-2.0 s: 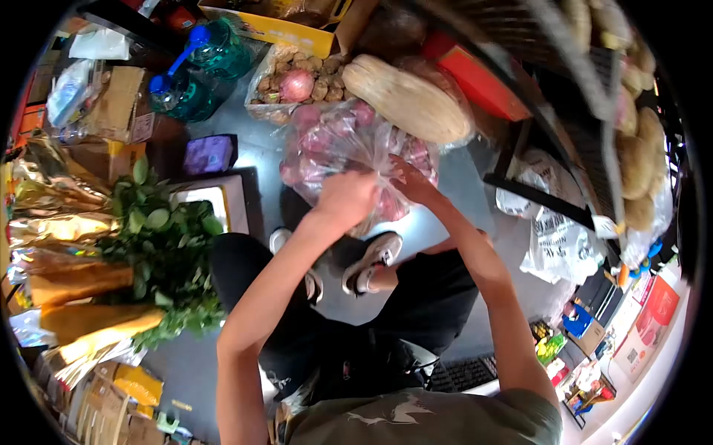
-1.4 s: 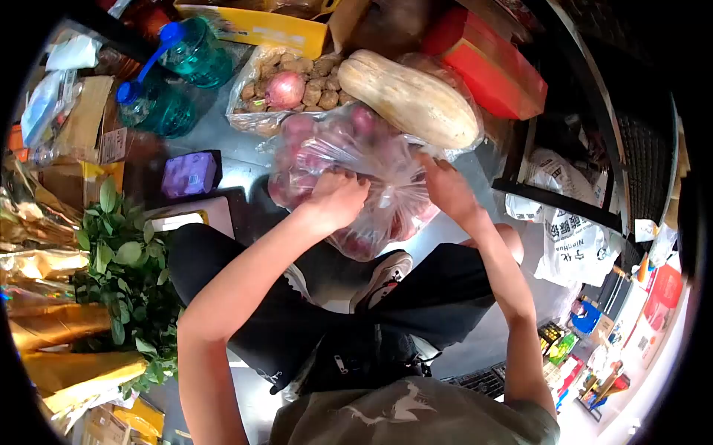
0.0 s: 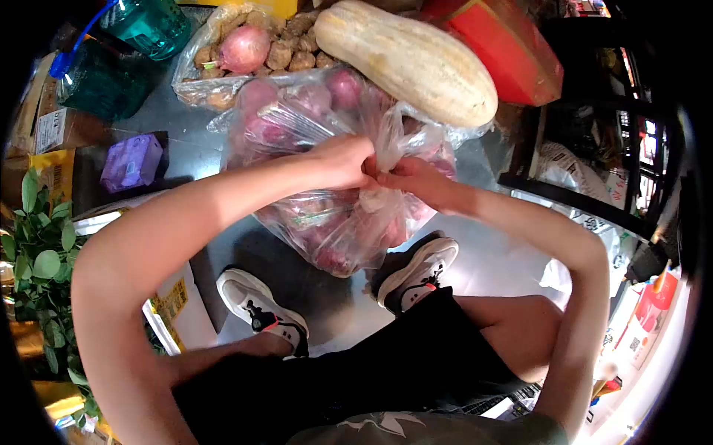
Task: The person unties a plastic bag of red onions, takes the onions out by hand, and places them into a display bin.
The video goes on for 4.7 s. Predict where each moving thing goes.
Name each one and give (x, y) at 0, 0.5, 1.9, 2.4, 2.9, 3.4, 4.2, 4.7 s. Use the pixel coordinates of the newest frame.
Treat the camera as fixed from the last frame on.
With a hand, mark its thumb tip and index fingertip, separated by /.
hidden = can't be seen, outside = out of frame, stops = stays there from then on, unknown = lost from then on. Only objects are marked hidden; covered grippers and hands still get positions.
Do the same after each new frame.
clear plastic bag of red onions: (338, 172) (342, 180) (353, 184) (355, 181) (355, 179) (356, 183) (370, 185) (372, 192)
left hand: (372, 183)/(366, 173) (370, 185)/(364, 181) (369, 172)/(372, 165) (379, 166)/(384, 158) (379, 170)/(379, 160) (380, 192)/(369, 173) (366, 195)/(355, 192) (374, 213)/(355, 212)
right hand: (376, 175)/(367, 172) (384, 172)/(379, 180) (408, 170)/(407, 172) (419, 156)/(425, 162) (481, 155)/(490, 166) (428, 172)/(425, 148) (453, 183)/(455, 183) (459, 175)/(448, 173)

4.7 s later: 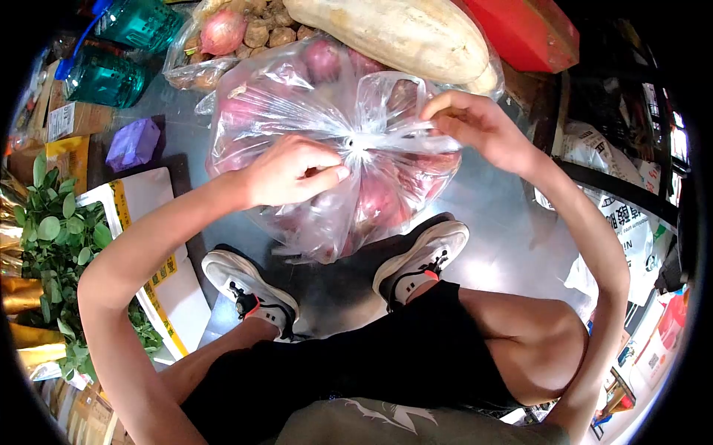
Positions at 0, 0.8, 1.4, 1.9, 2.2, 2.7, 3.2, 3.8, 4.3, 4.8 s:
red onion with dry stem: hidden hidden hidden hidden (324, 170) (324, 170) (324, 170) (324, 170) (337, 174) (265, 258)
left hand: (338, 173)/(317, 173) (335, 147)/(336, 130) (317, 117)/(304, 116) (241, 64)/(241, 70) (182, 77)/(188, 67) (294, 193)/(322, 167) (191, 260)/(195, 235) (277, 191)/(280, 151) (332, 203)/(333, 158) (277, 200)/(299, 228)
right hand: (439, 122)/(426, 123) (386, 165)/(389, 168) (372, 182)/(373, 164) (373, 245)/(386, 233) (445, 236)/(450, 235) (386, 238)/(368, 218) (469, 211)/(469, 208) (390, 193)/(371, 178) (384, 192)/(373, 162) (377, 223)/(349, 188)

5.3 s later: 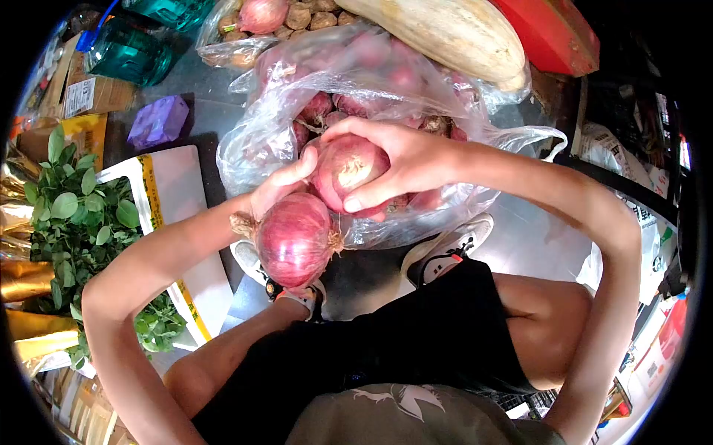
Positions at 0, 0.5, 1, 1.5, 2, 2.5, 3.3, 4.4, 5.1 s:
red onion with dry stem: (295, 238) (266, 283) (269, 278) (261, 294) outside hidden hidden hidden hidden
large pinkish-red onion: (350, 172) (339, 223) (326, 221) (314, 233) (60, 243) hidden hidden hidden hidden
red onion with papery skin: hidden (353, 105) (351, 101) (361, 112) (572, 409) hidden hidden hidden hidden
left hand: (314, 137)/(373, 174) (290, 198)/(334, 225) (293, 199)/(333, 219) (278, 213)/(330, 233) unknown
right hand: (356, 213)/(331, 158) (378, 124)/(355, 101) (348, 122)/(345, 89) (378, 125)/(354, 81) unknown

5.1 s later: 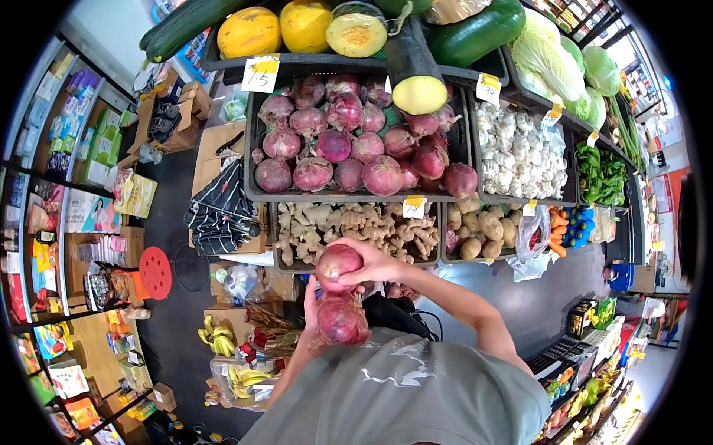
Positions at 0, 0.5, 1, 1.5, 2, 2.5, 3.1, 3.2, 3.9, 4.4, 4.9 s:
red onion with dry stem: (341, 319) (321, 314) (346, 258) (345, 146) (331, 146) (339, 178) (322, 155) (297, 130) (296, 106) hidden hidden
large pinkish-red onion: (339, 268) (392, 119) (389, 137) stops
left hand: (307, 274)/(347, 273) (295, 294)/(319, 293) (316, 272)/(339, 261) (305, 281)/(324, 269) (308, 284)/(323, 277) (360, 199)/(330, 184) (351, 161)/(304, 144) (327, 135)/(280, 119) (316, 112)/(316, 110) (428, 310)/(427, 307) (411, 292)/(407, 287)
right hand: (342, 283)/(330, 250) (392, 121)/(406, 111) (346, 281)/(342, 226) (340, 162)/(354, 118) (341, 160)/(339, 127) (436, 280)/(436, 274) (485, 335)/(483, 335) (491, 345)/(488, 347) (455, 346)/(452, 349) (454, 290)/(451, 290) (421, 299)/(421, 298)

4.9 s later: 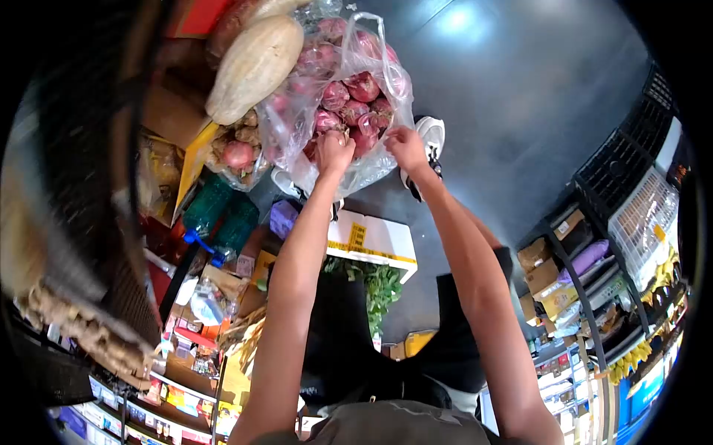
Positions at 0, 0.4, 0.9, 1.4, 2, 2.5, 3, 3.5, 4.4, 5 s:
brownish red onion: (339, 136) (341, 151) (326, 187) (329, 170) (321, 168) (311, 191) (324, 351) outside hidden hidden
large red onion with roots: (363, 139) (360, 152) (353, 157) (364, 150) (361, 158) (356, 183) (397, 307) outside hidden hidden
red onion: (381, 110) (381, 110) (381, 110) (381, 110) (385, 121) (386, 122) (350, 261) hidden hidden hidden
left hand: (354, 141)/(343, 137) (352, 161)/(337, 142) (334, 167)/(338, 166) (332, 142)/(350, 128) (324, 154)/(360, 133) (298, 185)/(350, 154) (301, 333)/(371, 267) outside unknown
right hand: (387, 139)/(387, 134) (356, 157)/(378, 147) (350, 158)/(359, 144) (376, 137)/(363, 130) (382, 137)/(377, 134) (383, 113)/(391, 121) (395, 235)/(406, 205) unknown

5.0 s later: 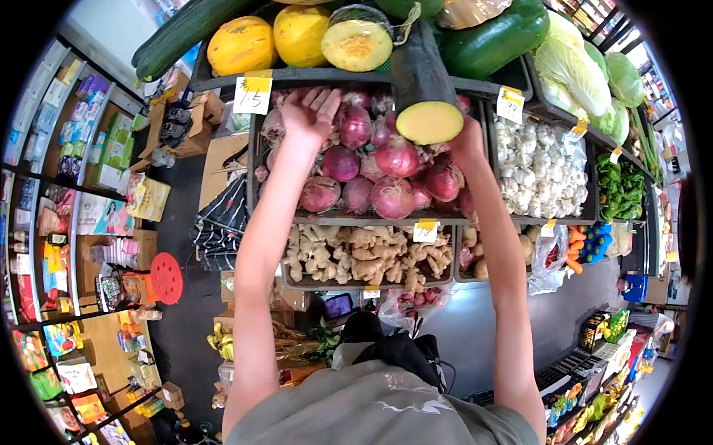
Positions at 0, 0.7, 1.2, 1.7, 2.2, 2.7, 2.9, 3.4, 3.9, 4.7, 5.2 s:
round red onion: hidden hidden hidden (411, 292) (407, 293) (412, 287) (422, 287) (409, 296) (406, 298) (530, 347) (459, 314)
elongated red onion: hidden hidden hidden hidden hidden hidden hidden (422, 287) (419, 293) (555, 322) (466, 277)
red onion with flaky skin: hidden hidden hidden (421, 299) (421, 299) (420, 306) (420, 304) (417, 304) (417, 311) (555, 368) (503, 324)
smooth oval red onion: hidden hidden hidden hidden hidden hidden hidden (421, 296) (425, 303) (567, 345) (504, 288)
left hand: (297, 90)/(318, 87) (420, 282)/(423, 288) (415, 315)/(412, 317) (418, 296)/(414, 291) (413, 300)/(416, 289) (421, 286)/(418, 282) (435, 285)/(428, 285) (424, 296)/(421, 284) (420, 295)/(419, 288) (549, 340)/(550, 307) (471, 307)/(451, 260)
right hand: (455, 114)/(444, 110) (446, 370)/(442, 370) (440, 319)/(437, 321) (415, 313)/(416, 311) (415, 319)/(422, 309) (431, 306)/(425, 301) (434, 303)/(425, 299) (429, 305)/(424, 300) (431, 311)/(425, 305) (571, 377)/(571, 345) (530, 328)/(518, 276)

